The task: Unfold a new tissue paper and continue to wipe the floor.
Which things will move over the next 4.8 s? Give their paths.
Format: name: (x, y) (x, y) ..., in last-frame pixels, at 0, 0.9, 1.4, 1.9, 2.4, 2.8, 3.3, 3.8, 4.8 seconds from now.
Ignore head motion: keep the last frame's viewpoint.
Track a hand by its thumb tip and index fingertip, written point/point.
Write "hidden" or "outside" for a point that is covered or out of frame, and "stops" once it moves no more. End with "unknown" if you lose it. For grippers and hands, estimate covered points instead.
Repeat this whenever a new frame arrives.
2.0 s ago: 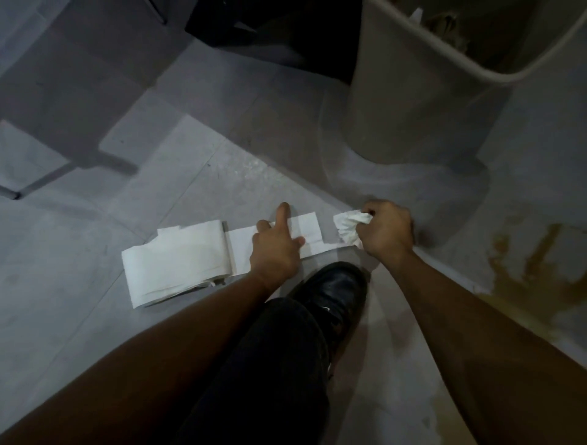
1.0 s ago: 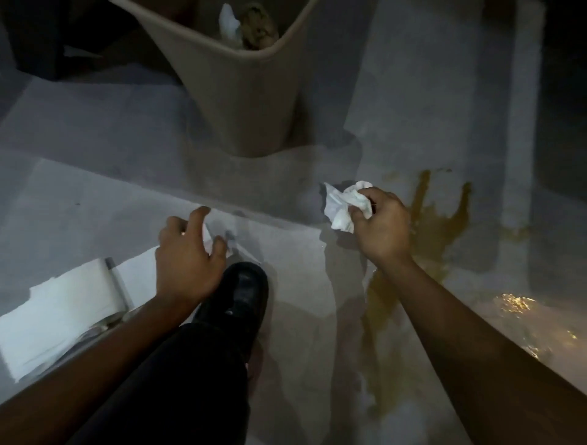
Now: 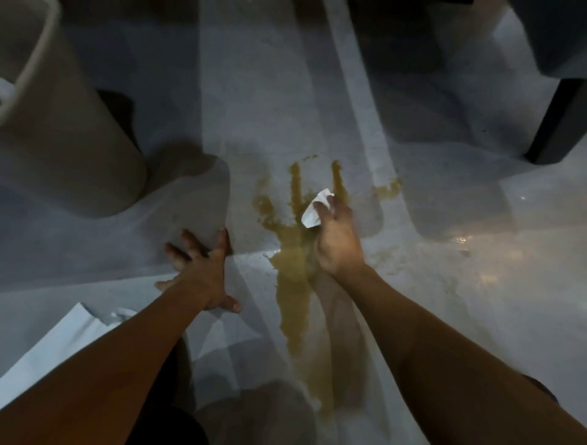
crumpled tissue wad: (317, 208) (325, 209) (382, 180) (406, 179) (288, 163) (333, 225) (272, 242) (305, 290) (292, 325)
right hand: (315, 232)/(317, 205) (312, 257)/(309, 217) (363, 196)/(368, 178) (411, 203)/(407, 192) (293, 190)/(279, 163) (344, 250)/(329, 230) (289, 261)/(269, 238) (332, 278)/(327, 266) (305, 336)/(294, 321)

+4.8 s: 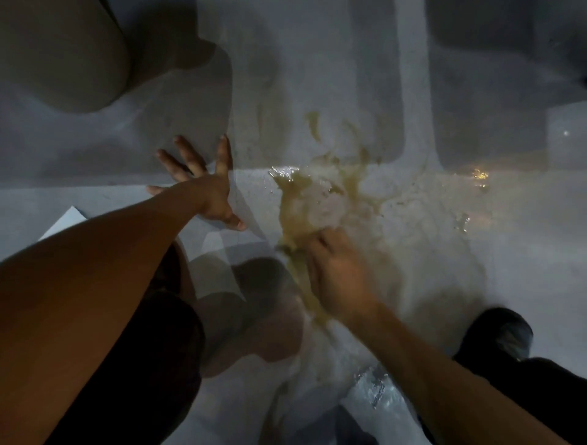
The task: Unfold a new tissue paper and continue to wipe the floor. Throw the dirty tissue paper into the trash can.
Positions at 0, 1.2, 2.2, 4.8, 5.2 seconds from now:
flattened white tissue roll: (66, 222) (66, 222) (66, 222) outside outside
crumpled tissue wad: (295, 245) (352, 185) hidden hidden hidden
left hand: (249, 230)/(221, 133) (247, 227)/(224, 140) outside outside (22, 280)/outside
right hand: (307, 256)/(297, 242) (357, 191)/(360, 168) outside (45, 87)/(108, 84) (63, 268)/(57, 225)

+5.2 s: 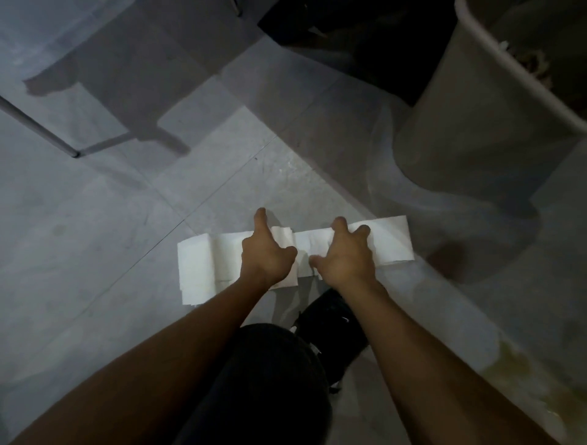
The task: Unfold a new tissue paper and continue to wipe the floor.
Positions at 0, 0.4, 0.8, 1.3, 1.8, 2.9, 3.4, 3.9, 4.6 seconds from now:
flattened white tissue roll: (225, 266) (246, 247) (241, 268) (217, 268) (238, 254) (220, 266) stops
crumpled tissue wad: hidden hidden hidden hidden hidden (355, 223) (371, 238) (348, 219) (346, 205)
left hand: (292, 244)/(261, 208) (198, 250)/(207, 216) (176, 240)/(159, 221) (279, 256)/(249, 206) (206, 257)/(200, 209) (296, 244)/(266, 203) (299, 246)/(273, 202) (301, 247)/(276, 203) (300, 248)/(277, 203)
right hand: (311, 256)/(333, 227) (410, 239)/(422, 225) (450, 249)/(454, 237) (352, 243)/(354, 210) (336, 238)/(342, 231) (313, 238)/(343, 210) (372, 241)/(370, 233) (327, 246)/(317, 205) (316, 223)/(334, 213)

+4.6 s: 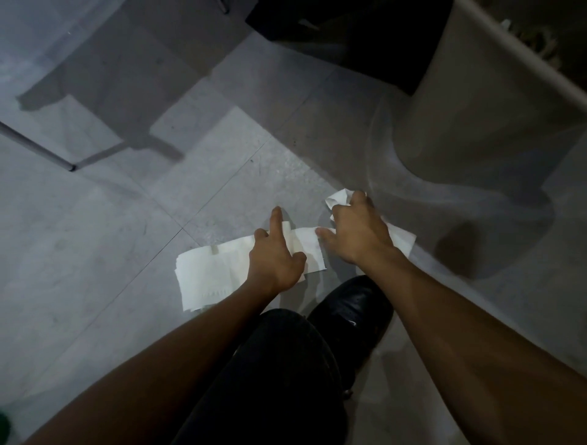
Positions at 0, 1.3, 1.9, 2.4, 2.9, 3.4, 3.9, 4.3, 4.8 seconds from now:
flattened white tissue roll: (222, 273) (362, 262) stops
crumpled tissue wad: (347, 204) (501, 258) outside (574, 376) (583, 371) (560, 364) outside (527, 416) outside
left hand: (302, 251)/(276, 206) (447, 267)/(439, 229) (457, 373)/(528, 303) (458, 380)/(524, 301) (461, 382)/(523, 302) (459, 381)/(519, 302) (459, 380)/(521, 302) (463, 382)/(523, 301) (460, 379)/(518, 299)
right hand: (317, 225)/(335, 213) (501, 262)/(507, 245) outside (526, 420)/(546, 385) (531, 377)/(549, 350) (522, 383)/(538, 353) outside outside/(518, 414) outside

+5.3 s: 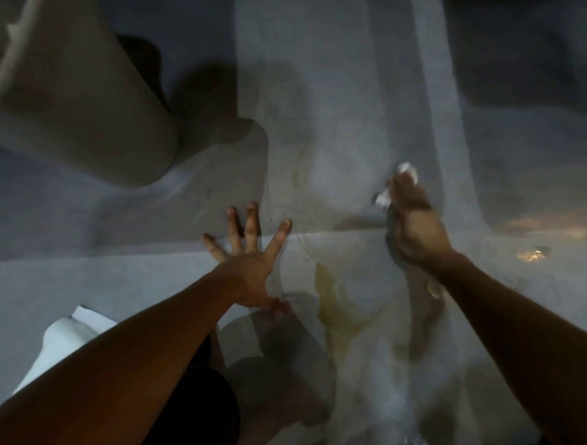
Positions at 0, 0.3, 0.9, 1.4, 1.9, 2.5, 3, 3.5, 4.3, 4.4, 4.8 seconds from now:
crumpled tissue wad: (396, 184) (304, 133) (414, 183) (383, 285) (398, 263) (409, 245) (381, 313) (409, 383) (526, 236) (492, 237) (541, 208)
left hand: (287, 315)/(283, 218) (285, 315)/(272, 216) (273, 305)/(251, 206) (274, 312)/(257, 210) (273, 312)/(257, 210) (273, 312)/(258, 211) (274, 316)/(260, 211) (300, 314)/(320, 216) (319, 319)/(340, 219) (317, 320)/(340, 219) (317, 317)/(335, 219)
right hand: (393, 212)/(391, 187) (306, 157)/(302, 128) (393, 212)/(396, 187) (396, 331)/(374, 294) (394, 288)/(396, 248) (408, 258)/(403, 251) (376, 332)/(392, 329) (415, 401)/(397, 403) (507, 252)/(507, 256) (471, 253)/(473, 266) (529, 223)/(526, 215)

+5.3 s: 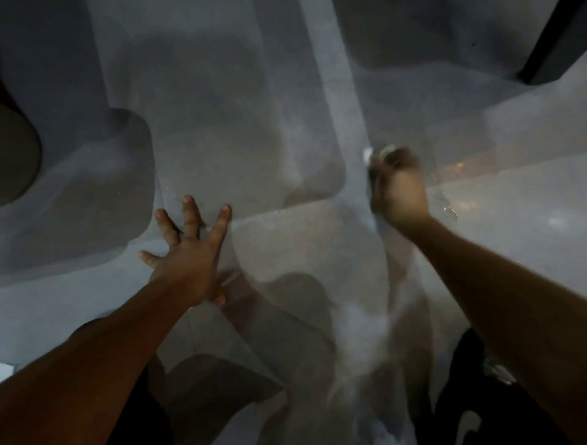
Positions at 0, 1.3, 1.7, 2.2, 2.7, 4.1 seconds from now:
crumpled tissue wad: (376, 154) (441, 230) (393, 236) (354, 274) (350, 268) (347, 331)
left hand: (226, 304)/(228, 206) (232, 315)/(235, 207) (229, 315)/(234, 208) (229, 315)/(235, 208) (229, 317)/(234, 207) (229, 312)/(228, 206)
right hand: (374, 166)/(381, 175) (444, 244)/(436, 244) (392, 257)/(398, 258) (364, 295)/(345, 285) (363, 291)/(349, 273) (345, 341)/(345, 343)

